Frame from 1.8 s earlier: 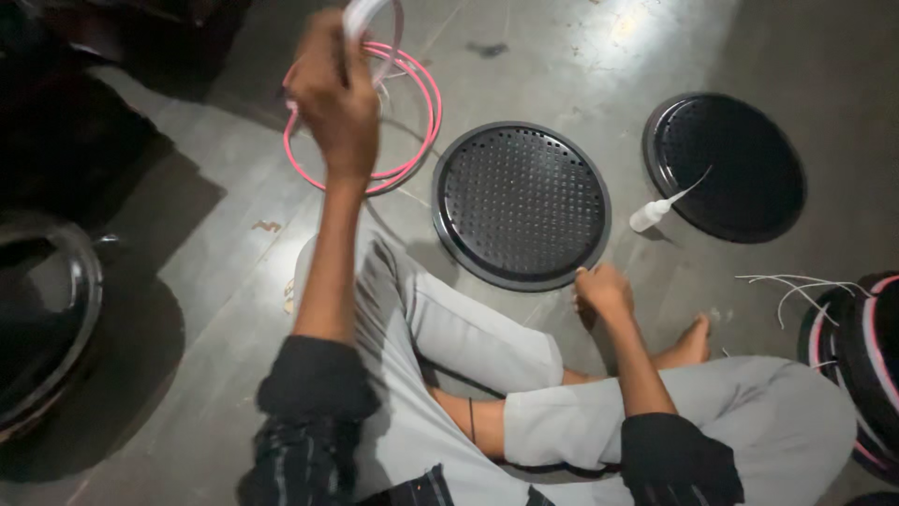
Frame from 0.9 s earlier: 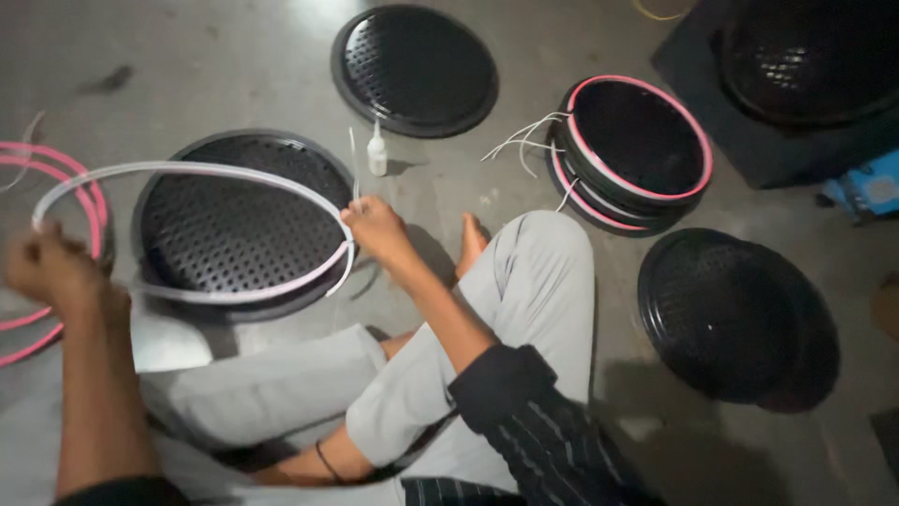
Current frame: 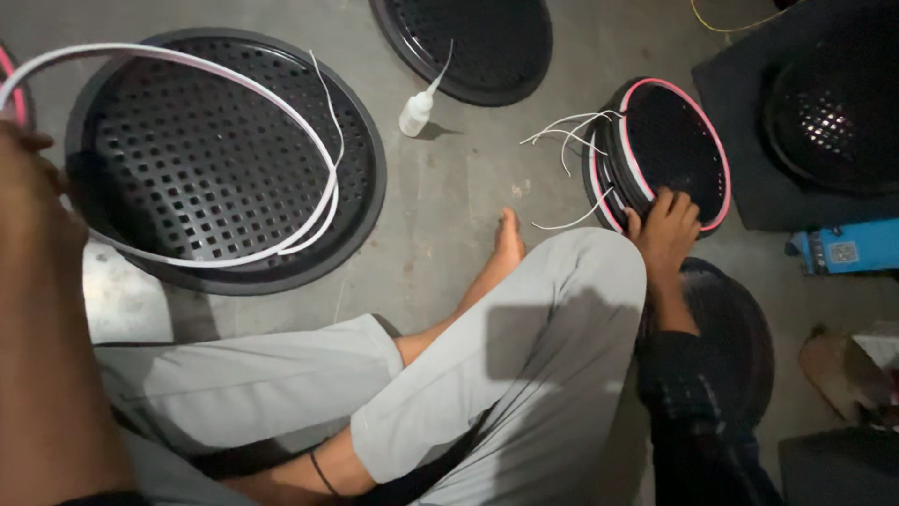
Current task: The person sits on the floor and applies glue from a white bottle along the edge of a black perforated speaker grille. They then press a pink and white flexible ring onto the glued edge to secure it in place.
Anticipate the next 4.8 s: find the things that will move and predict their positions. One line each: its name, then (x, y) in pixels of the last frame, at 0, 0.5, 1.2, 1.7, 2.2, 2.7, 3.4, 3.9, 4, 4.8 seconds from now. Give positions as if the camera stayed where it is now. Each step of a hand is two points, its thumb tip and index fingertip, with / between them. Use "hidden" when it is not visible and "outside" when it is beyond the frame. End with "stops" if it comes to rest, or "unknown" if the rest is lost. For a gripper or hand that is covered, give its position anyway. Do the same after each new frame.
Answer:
pink and white flexible strip with wire: (183, 60) (185, 62) (198, 63) (158, 81) (165, 72) (248, 309) (296, 297) (380, 288) (384, 291) (337, 312)
black perforated speaker grille: (225, 162) (225, 162) (225, 162) (225, 162) (225, 162) (225, 162) (225, 162) (277, 205) (277, 211) (284, 216)
left hand: (42, 140)/(48, 146) (51, 146)/(51, 147) (59, 146)/(44, 136) (118, 176)/(78, 132) (268, 233)/(266, 218) outside (116, 144)/(54, 106) (158, 230)/(149, 224) (160, 234)/(156, 234) (168, 233)/(149, 245)
right hand: (627, 212)/(663, 190) (629, 214)/(652, 201) (675, 201)/(686, 194) (331, 245)/(309, 219) (340, 197)/(335, 182) (507, 81)/(482, 46) (333, 116)/(334, 87) (388, 174)/(391, 156) (391, 168)/(392, 158) (388, 155)/(383, 144)

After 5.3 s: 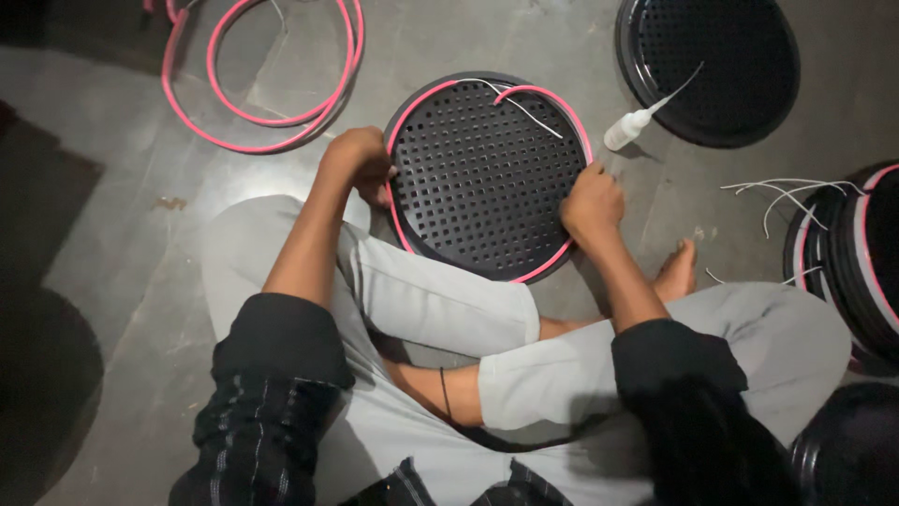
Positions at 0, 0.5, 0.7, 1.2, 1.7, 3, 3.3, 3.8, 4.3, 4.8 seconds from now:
pink and white flexible strip with wire: (520, 278) (484, 278) (487, 282) (486, 276) (486, 287) (491, 284) (499, 284) (501, 287) (494, 283) (492, 259)
white glue bottle: (628, 128) (628, 128) (628, 128) (628, 128) (628, 128) (623, 130) (631, 110) (582, 76) (592, 70) (624, 59)
left hand: (399, 180)/(386, 185) (427, 90)/(424, 82) (431, 87)/(430, 82) (447, 76)/(444, 72) (432, 86)/(439, 80) (461, 73)/(468, 69) (466, 68)/(469, 64) (468, 72)/(476, 66) (468, 78)/(470, 71) (517, 78)/(529, 66)
right hand: (579, 193)/(595, 175) (534, 100)/(532, 81) (530, 84)/(535, 82) (524, 80)/(526, 76) (535, 149)/(552, 151) (601, 155)/(628, 104) (611, 121)/(633, 104) (590, 98)/(593, 70) (596, 95)/(603, 67) (614, 76)/(630, 56)

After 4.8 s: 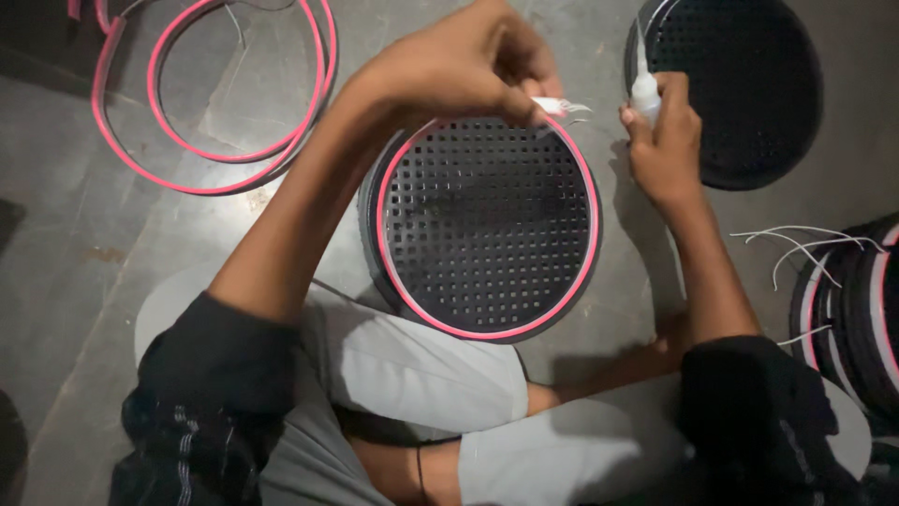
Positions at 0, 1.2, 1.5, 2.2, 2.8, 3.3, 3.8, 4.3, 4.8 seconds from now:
pink and white flexible strip with wire: (485, 335) (511, 298) (616, 249) (627, 258) (603, 229) (600, 249) (582, 250) (586, 247) (597, 223)
left hand: (522, 123)/(537, 107) (625, 271)/(644, 244) (644, 274)/(648, 255) (659, 299)/(663, 263) (595, 271)/(636, 243) (611, 309)/(668, 296) (562, 273)/(580, 253) (578, 273)/(598, 244) (567, 256)/(596, 229)
right hand: (628, 106)/(649, 86) (640, 87)/(657, 71) (642, 93)/(657, 81) (629, 130)/(641, 127) (655, 181)/(666, 195) (746, 284)/(720, 265) (649, 325)/(661, 295) (648, 325)/(718, 275) (653, 303)/(734, 268)

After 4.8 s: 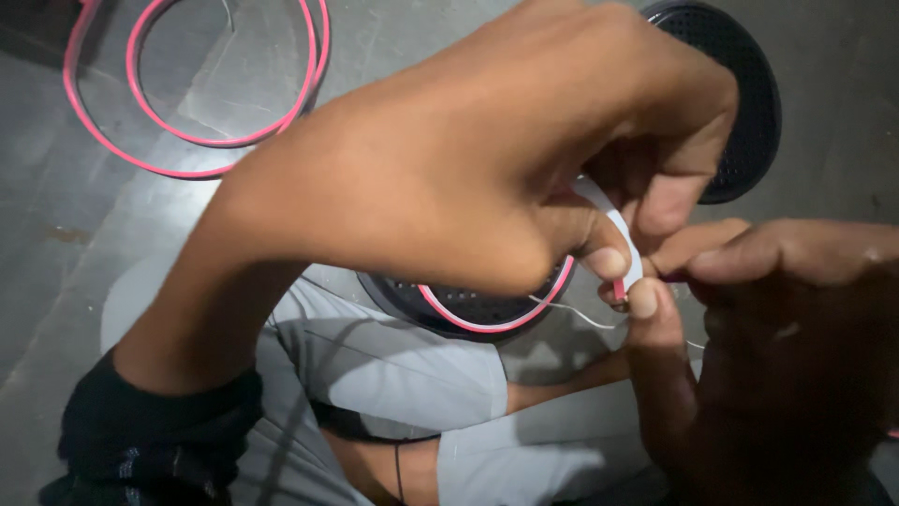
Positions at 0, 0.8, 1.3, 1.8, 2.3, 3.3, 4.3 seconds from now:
pink and white flexible strip with wire: (601, 208) (710, 96) (717, 113) (694, 75) (702, 98) (713, 100) (739, 82)
left hand: (576, 238)/(611, 209) (791, 217)/(725, 262) (777, 291)/(720, 286) (726, 265)/(683, 268) (765, 287)/(695, 277) (758, 285)/(712, 287) (810, 272)/(792, 257)
right hand: (647, 290)/(727, 255) (745, 255)/(771, 226) (758, 278)/(739, 255) (730, 273)/(760, 248) (732, 276)/(734, 258) (741, 280)/(739, 256) (785, 282)/(874, 259)

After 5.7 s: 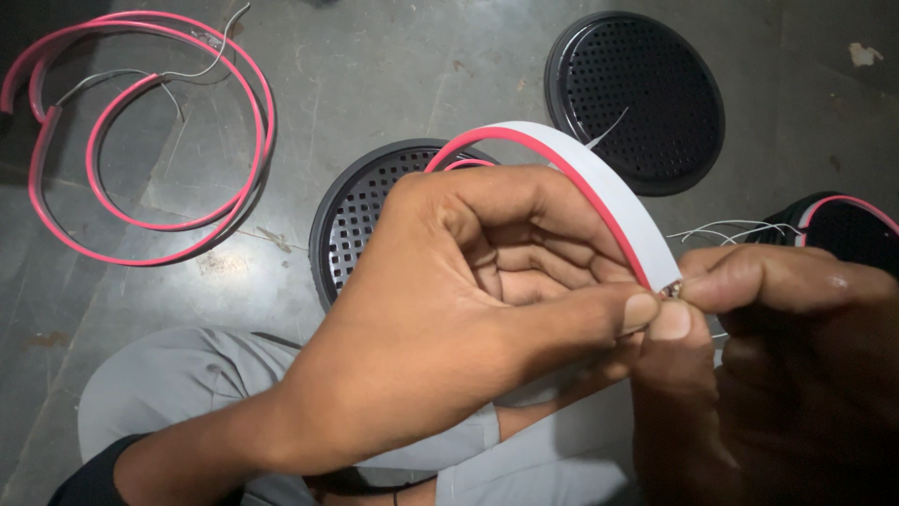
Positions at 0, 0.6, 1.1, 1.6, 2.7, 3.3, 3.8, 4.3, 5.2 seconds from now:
left hand: (640, 309)/(636, 272) (631, 302)/(634, 278) (629, 302)/(628, 275) (621, 312)/(634, 273) (608, 330)/(630, 298) (627, 339)/(622, 309) (632, 337)/(628, 309) (623, 325)/(628, 311) (598, 326)/(573, 305)
right hand: (651, 296)/(732, 277) (653, 305)/(722, 274) (651, 304)/(721, 264) (685, 294)/(673, 279) (661, 303)/(645, 285) (674, 320)/(642, 280) (676, 314)/(642, 284) (655, 308)/(638, 289) (609, 312)/(634, 288)

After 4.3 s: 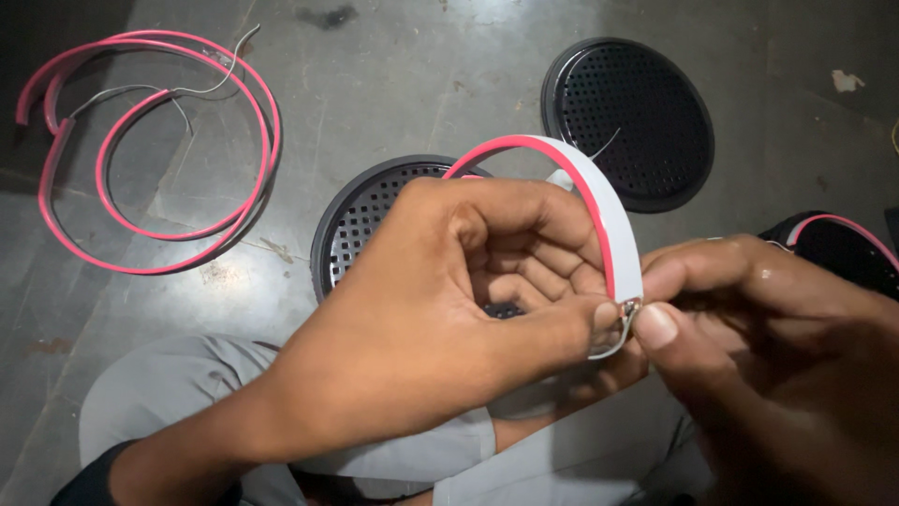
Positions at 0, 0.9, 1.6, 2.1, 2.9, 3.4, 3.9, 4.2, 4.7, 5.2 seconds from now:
pink and white flexible strip with wire: (548, 146) (535, 139) (530, 130) (531, 129) (545, 164) (544, 160) (541, 158) (534, 148) (526, 149) (525, 134)
left hand: (615, 320)/(620, 307) (592, 320)/(569, 302) (611, 332)/(588, 301) (615, 334)/(605, 306) (590, 323)/(595, 322) (590, 329)/(595, 328) (603, 324)/(596, 320) (592, 312)/(584, 317) (580, 307)/(579, 311) (570, 292)/(566, 283)
right hand: (649, 310)/(633, 292) (605, 313)/(629, 290) (591, 303)/(618, 292) (597, 297)/(621, 287) (617, 312)/(621, 306) (630, 333)/(627, 314) (629, 325)/(616, 310) (629, 308)/(619, 298) (625, 301)/(626, 296) (611, 283)/(615, 275)

